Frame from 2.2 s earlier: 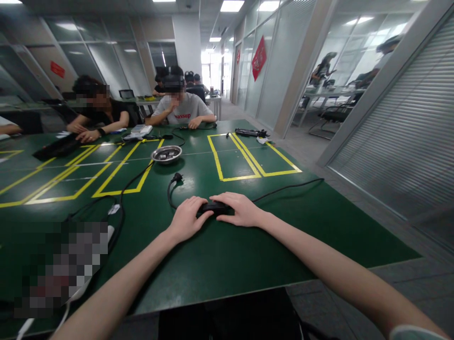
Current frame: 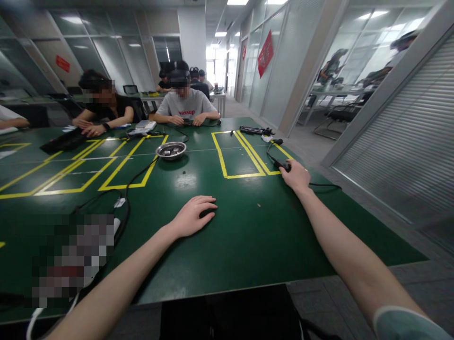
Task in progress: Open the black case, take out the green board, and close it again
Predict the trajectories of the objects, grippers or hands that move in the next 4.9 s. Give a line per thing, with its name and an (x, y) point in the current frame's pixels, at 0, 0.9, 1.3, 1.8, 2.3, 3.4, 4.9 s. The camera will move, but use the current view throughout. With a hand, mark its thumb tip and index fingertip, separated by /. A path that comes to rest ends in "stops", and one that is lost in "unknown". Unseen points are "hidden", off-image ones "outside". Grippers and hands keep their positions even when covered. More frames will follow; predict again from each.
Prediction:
black case top cover: (285, 166) (282, 171) (280, 169) (274, 173) (207, 215) (214, 195) (214, 195)
black case bottom shell: (284, 169) (288, 172) (287, 170) (282, 172) (222, 220) (224, 217) (224, 217)
green circuit board with power cord: hidden (288, 167) (288, 166) (283, 168) (223, 215) (218, 208) (219, 211)
left hand: (213, 214)/(219, 210) (213, 214)/(218, 210) (213, 214)/(218, 211) (213, 215)/(218, 210) (219, 223)/(220, 207) (207, 209)/(211, 207) (209, 213)/(206, 217)
right hand: (281, 167)/(285, 161) (290, 166)/(286, 164) (278, 167)/(287, 165) (277, 171)/(279, 170) (224, 218)/(218, 216) (226, 212)/(221, 205) (234, 211)/(232, 210)

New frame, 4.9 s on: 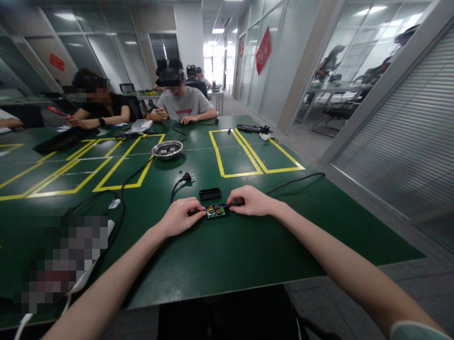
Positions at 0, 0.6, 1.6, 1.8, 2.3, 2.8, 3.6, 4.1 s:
black case top cover: (210, 194) (210, 194) (214, 198) (215, 201) (216, 210) (214, 209) (212, 207) (214, 205)
left hand: (206, 213)/(203, 217) (206, 214)/(208, 216) (202, 202)/(202, 202) (204, 205)/(207, 197) (206, 216)/(209, 209) (206, 218)/(210, 209) (211, 213)/(210, 206) (211, 213)/(208, 207)
right hand: (231, 210)/(229, 210) (232, 213)/(234, 214) (221, 198)/(215, 190) (221, 199)/(214, 197) (220, 214)/(215, 211) (218, 220)/(209, 209) (213, 216)/(209, 205) (215, 214)/(213, 204)

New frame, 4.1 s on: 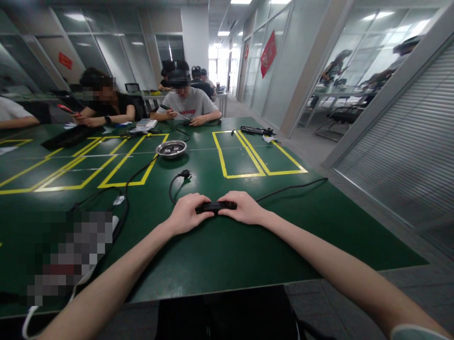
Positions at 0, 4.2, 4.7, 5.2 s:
black case top cover: (216, 205) hidden (264, 177) hidden
green circuit board with power cord: hidden hidden (262, 178) (201, 222)
left hand: (213, 213)/(210, 207) (212, 214)/(217, 210) (211, 212)/(216, 207) (202, 229)/(197, 218)

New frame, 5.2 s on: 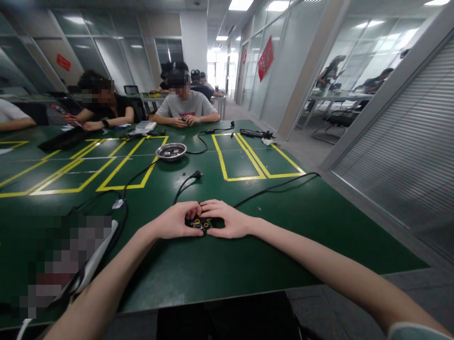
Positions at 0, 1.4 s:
green circuit board with power cord: (202, 225) (209, 211)
left hand: (203, 232)/(198, 220) (202, 224)/(206, 201)
right hand: (207, 233)/(197, 221) (214, 221)/(214, 209)

